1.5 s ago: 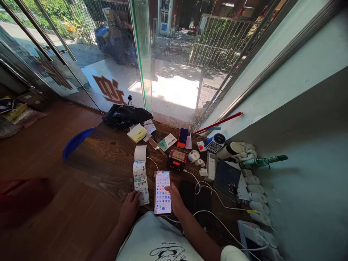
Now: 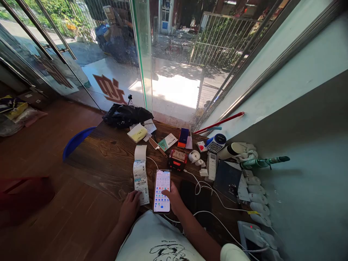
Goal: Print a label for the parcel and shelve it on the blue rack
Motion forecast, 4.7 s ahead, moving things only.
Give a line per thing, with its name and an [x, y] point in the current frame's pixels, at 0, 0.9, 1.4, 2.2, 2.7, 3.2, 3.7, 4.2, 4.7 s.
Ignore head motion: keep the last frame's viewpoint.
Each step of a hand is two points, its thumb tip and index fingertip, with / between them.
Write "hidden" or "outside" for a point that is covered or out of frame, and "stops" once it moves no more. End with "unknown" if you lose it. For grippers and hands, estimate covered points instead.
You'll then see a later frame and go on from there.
right hand: [162, 192]/[164, 181] [163, 191]/[163, 182] [162, 188]/[164, 182] [165, 188]/[164, 182] [165, 189]/[164, 183] [166, 202]/[163, 180] [164, 210]/[169, 178] [171, 204]/[168, 177] [168, 189]/[166, 181]

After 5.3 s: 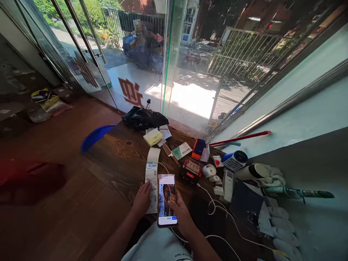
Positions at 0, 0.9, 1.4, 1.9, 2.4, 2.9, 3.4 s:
smartphone: [167, 200] [149, 182] [149, 182] [150, 183] [163, 208] [155, 210] [147, 213]
printed shipping label strip: [152, 181] [144, 174] stops
right hand: [168, 200]/[170, 188] [156, 177]/[153, 173] unknown

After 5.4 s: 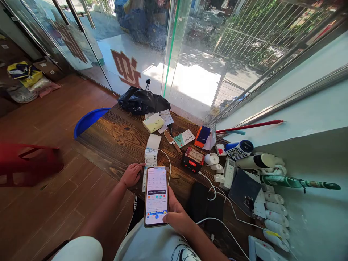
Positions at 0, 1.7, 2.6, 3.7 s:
smartphone: [156, 196] [175, 188] [175, 188] hidden
printed shipping label strip: [150, 159] [169, 185] [110, 235] [62, 164]
blank white label piece: hidden hidden [133, 166] [138, 135]
right hand: [165, 223]/[159, 183] [170, 154]/[167, 160] [118, 181]/[125, 169] [143, 129]/[147, 133]

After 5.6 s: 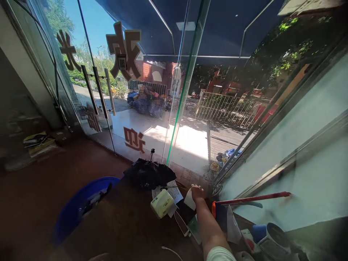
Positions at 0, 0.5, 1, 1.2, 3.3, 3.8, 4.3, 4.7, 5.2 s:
blank white label piece: [190, 199] [179, 209] hidden hidden hidden hidden hidden hidden hidden
right hand: [188, 191]/[190, 189] [145, 207]/[144, 198] unknown

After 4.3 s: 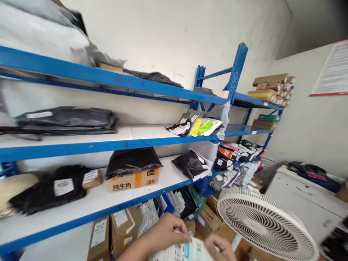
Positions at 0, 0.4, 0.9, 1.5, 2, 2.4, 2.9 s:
printed shipping label strip: [182, 252] [168, 191] [172, 176] [191, 170] [184, 171] [180, 171] [177, 172]
left hand: [194, 239]/[190, 241] [173, 180]/[168, 185] [168, 155]/[167, 161] [185, 161]/[184, 164] [181, 163]/[179, 168] [176, 161]/[175, 166] [171, 160]/[170, 165]

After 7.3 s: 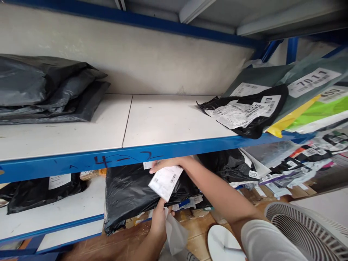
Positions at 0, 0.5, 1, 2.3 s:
printed shipping label strip: [165, 181] [208, 182] [238, 201] hidden
black plastic parcel: [139, 194] [148, 187] [184, 164] [195, 169]
translucent label backing paper: [175, 233] [168, 231] [223, 203] [179, 219]
left hand: [168, 196]/[166, 209] [162, 186]/[164, 196] [237, 168]/[231, 172] [193, 193]/[189, 196]
right hand: [150, 169]/[154, 164] [200, 162]/[201, 166] [237, 187]/[237, 184] [196, 199]/[191, 191]

